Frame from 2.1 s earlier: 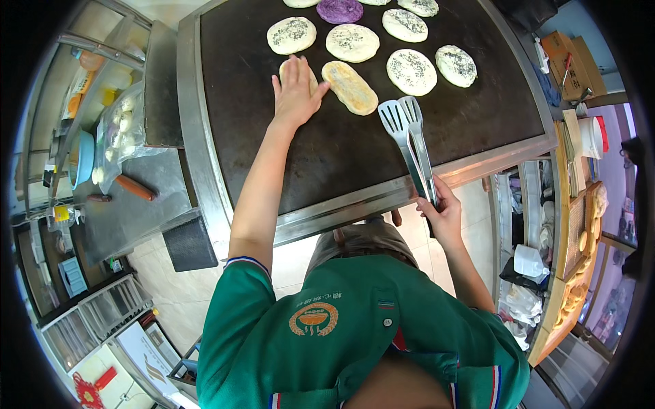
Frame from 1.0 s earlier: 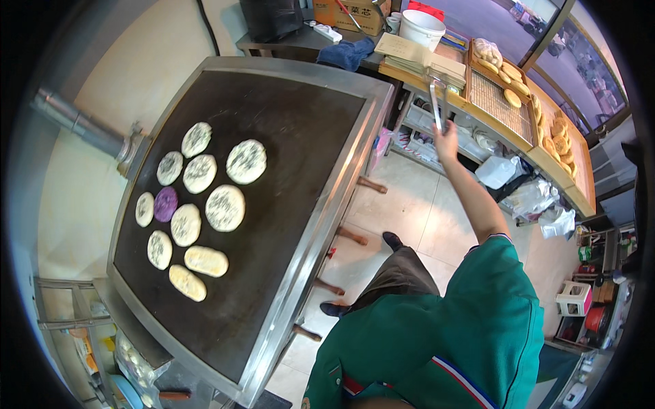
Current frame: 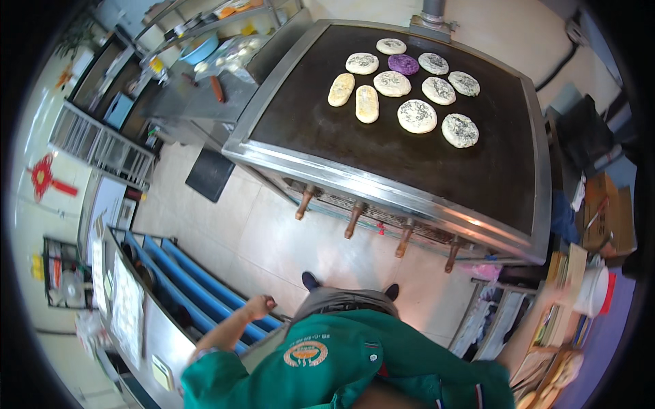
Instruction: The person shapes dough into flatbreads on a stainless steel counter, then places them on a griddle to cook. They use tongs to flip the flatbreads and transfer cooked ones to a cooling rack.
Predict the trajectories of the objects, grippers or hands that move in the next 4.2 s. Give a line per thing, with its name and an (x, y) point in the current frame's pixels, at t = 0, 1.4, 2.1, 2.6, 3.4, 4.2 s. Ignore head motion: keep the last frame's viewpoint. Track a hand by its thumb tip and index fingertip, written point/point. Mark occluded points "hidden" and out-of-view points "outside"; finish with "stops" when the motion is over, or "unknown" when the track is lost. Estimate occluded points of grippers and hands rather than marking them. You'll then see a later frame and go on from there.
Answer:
left hand: (273, 305)/(274, 305) (213, 267)/(214, 271) (159, 213)/(159, 216) (149, 142)/(149, 140) (151, 70)/(157, 68) (156, 81)/(157, 74)
right hand: (562, 276)/(573, 274) (175, 159)/(169, 156) (166, 119)/(164, 114) (174, 99)/(176, 96) (159, 70)/(163, 57) (160, 84)/(165, 75)

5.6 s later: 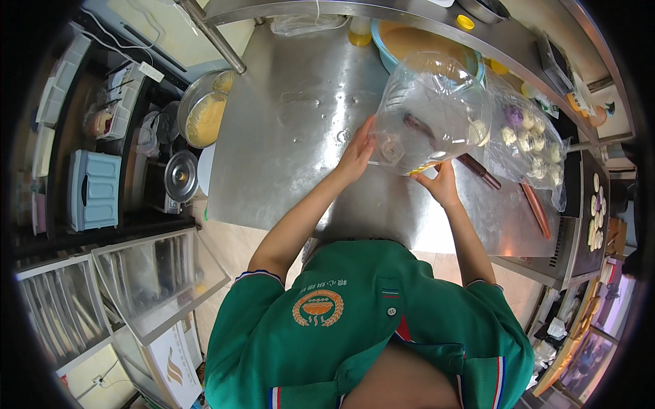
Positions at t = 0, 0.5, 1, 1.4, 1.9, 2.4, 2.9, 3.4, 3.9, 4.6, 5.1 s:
large clear plastic bottle with yellow label: (428, 118) (434, 123) (415, 87) (411, 73) (412, 77) (405, 71) (411, 78) stops
long dark ridged rolling pin: (455, 151) (455, 151) (455, 151) (455, 151) (455, 151) (455, 151) (455, 151) (445, 148) (500, 130) (498, 123) (498, 123)
short reddish-brown rolling pin: (535, 210) (535, 210) (535, 210) (535, 210) (535, 210) (535, 210) (535, 210) (535, 210) (535, 210) (525, 205) (491, 113)
left hand: (373, 141)/(372, 118) (376, 144)/(373, 122) (362, 105)/(362, 95) (361, 90)/(359, 83) (355, 94)/(357, 85) (355, 94)/(355, 87) (342, 100)/(341, 92) (335, 150)/(324, 134) (352, 183)/(343, 163) (363, 209)/(366, 185) (369, 209)/(366, 186)
right hand: (411, 177)/(429, 146) (412, 181)/(432, 150) (406, 148)/(431, 111) (402, 132)/(427, 96) (400, 138)/(425, 106) (400, 133)/(426, 102) (417, 157)/(435, 133) (471, 186)/(480, 177) (497, 166)/(502, 168) (527, 236)/(533, 231) (491, 147)/(502, 134)

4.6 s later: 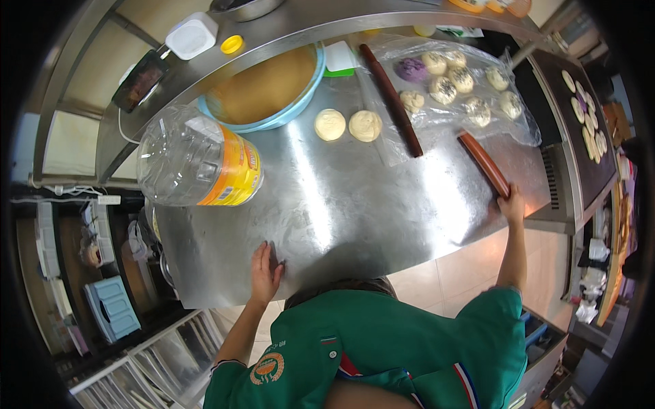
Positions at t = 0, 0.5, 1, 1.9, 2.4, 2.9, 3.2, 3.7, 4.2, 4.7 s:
short reddish-brown rolling pin: (484, 164) (371, 92) (376, 102) stops
white dough piece: hidden hidden hidden hidden hidden hidden hidden hidden outside (358, 408)
white dough piece: hidden hidden hidden hidden hidden hidden hidden hidden outside (340, 401)
left hand: (280, 266)/(269, 246) (287, 262)/(273, 244) (287, 267)/(273, 248) (295, 305)/(302, 290) (353, 371)/(367, 366) (366, 392)/(373, 386) (353, 392)/(362, 389) (342, 408)/(349, 402) outside outside
right hand: (504, 196)/(509, 187) (396, 128)/(403, 104) (396, 175)/(416, 153) (338, 328)/(349, 321) outside outside outside outside outside outside

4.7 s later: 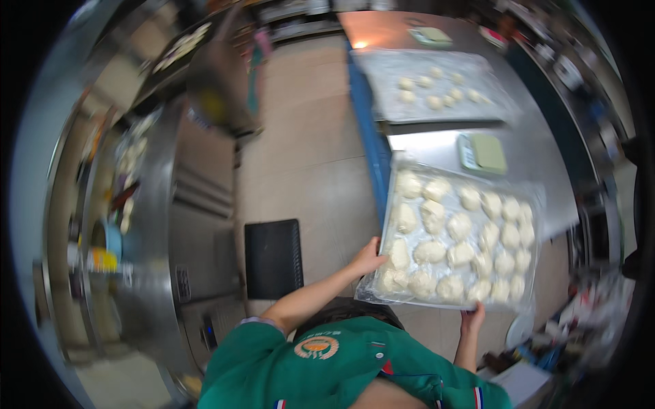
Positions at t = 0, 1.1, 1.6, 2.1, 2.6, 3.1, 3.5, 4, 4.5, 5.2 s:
metal baking tray of dough balls: (461, 240) (182, 213) (168, 206) (153, 212) stops
clear plastic cover sheet: (461, 240) (170, 218) (156, 208) (141, 205) (165, 149) (155, 159) stops
white dough piece: (405, 218) (164, 258) (154, 254) (132, 251) (132, 251) (127, 266) (154, 336) (154, 339) stops
white dough piece: (399, 253) (179, 267) (167, 257) (140, 254) (140, 254) (150, 257) (139, 241) (148, 305) (148, 302) (141, 311)
white dough piece: (393, 279) (200, 274) (185, 260) (156, 258) (156, 258) (156, 258) (156, 258) (156, 258) (153, 258) (150, 270)
white dough piece: (430, 252) (188, 240) (172, 233) (148, 236) stops
white dough piece: (433, 216) (172, 234) (158, 233) (142, 234) stops
white dough piece: (423, 283) (203, 249) (184, 235) (172, 236) (158, 237) stops
left hand: (392, 256)/(389, 244) (173, 282)/(174, 274) (163, 272)/(164, 276) (133, 219)/(131, 217) (151, 260)/(142, 257) (133, 270)/(128, 270) (150, 332)/(156, 331) (159, 336)/(149, 337) (157, 305)/(144, 300) (149, 310)/(141, 307)
right hand: (483, 300)/(479, 296) (224, 171)/(222, 168) (194, 162)/(201, 166) (142, 206)/(135, 206) (158, 123)/(159, 113) (160, 257)/(155, 248) (138, 241)/(137, 234) (146, 277)/(135, 271) (158, 263)/(154, 259) (135, 274)/(125, 275)

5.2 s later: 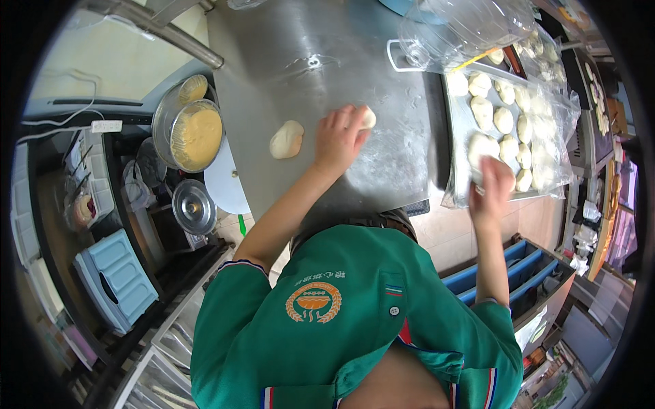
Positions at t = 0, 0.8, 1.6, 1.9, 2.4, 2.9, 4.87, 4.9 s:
white dough piece: (287, 140) (272, 111) (317, 156) (313, 149) (326, 181) (319, 176) (252, 35) (252, 35)
white dough piece: (359, 119) (362, 137) (375, 158) (367, 120) (360, 161) (323, 4) stops
white dough piece: (447, 154) (417, 127) (417, 127) (417, 127) (417, 127) (417, 127) (344, 142) (342, 147)
left hand: (368, 140)/(368, 117) (296, 120)/(276, 102) (337, 172)/(329, 139) (329, 147)/(313, 115) (333, 198)/(332, 165) (325, 177)/(319, 165) (354, 155)/(352, 127) (351, 162)/(351, 134)
right hand: (469, 177)/(473, 156) (326, 157)/(316, 129) (353, 182)/(351, 149) (355, 122)/(365, 91) (353, 146)/(362, 109) (299, 120)/(303, 82) (459, 136)/(479, 131) (470, 139)/(491, 142)

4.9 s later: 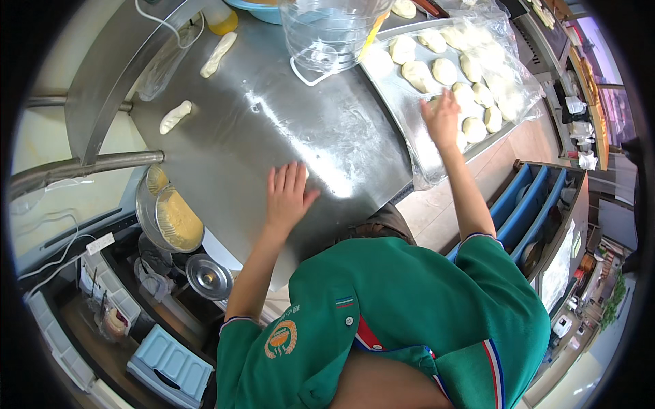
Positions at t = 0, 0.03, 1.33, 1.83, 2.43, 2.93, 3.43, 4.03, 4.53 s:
white dough piece: (297, 176) (298, 181) (250, 173) (190, 103) (204, 105) stops
white dough piece: (437, 107) (438, 109) (295, 128) (247, 85) (242, 80) stops
white dough piece: (418, 76) (418, 76) (418, 76) (418, 76) (410, 87) (251, 192) (236, 156) (231, 166) (169, 139)
white dough piece: (457, 141) (457, 141) (457, 141) (457, 141) (457, 141) (458, 126) (298, 127) (289, 132) (232, 55)
left hand: (312, 182)/(297, 158) (312, 190)/(299, 166) (264, 173)/(244, 162) (209, 106)/(189, 98) (333, 131)/(325, 113) (226, 160)/(240, 165) (250, 142)/(223, 125) (256, 160)/(235, 145) (196, 130)/(176, 123)
right hand: (404, 112)/(422, 97) (418, 108)/(440, 99) (274, 150)/(270, 116) (256, 125)/(248, 107) (398, 94)/(404, 88) (448, 133)/(454, 116) (287, 141)/(283, 112) (277, 159)/(268, 128) (245, 76)/(233, 55)

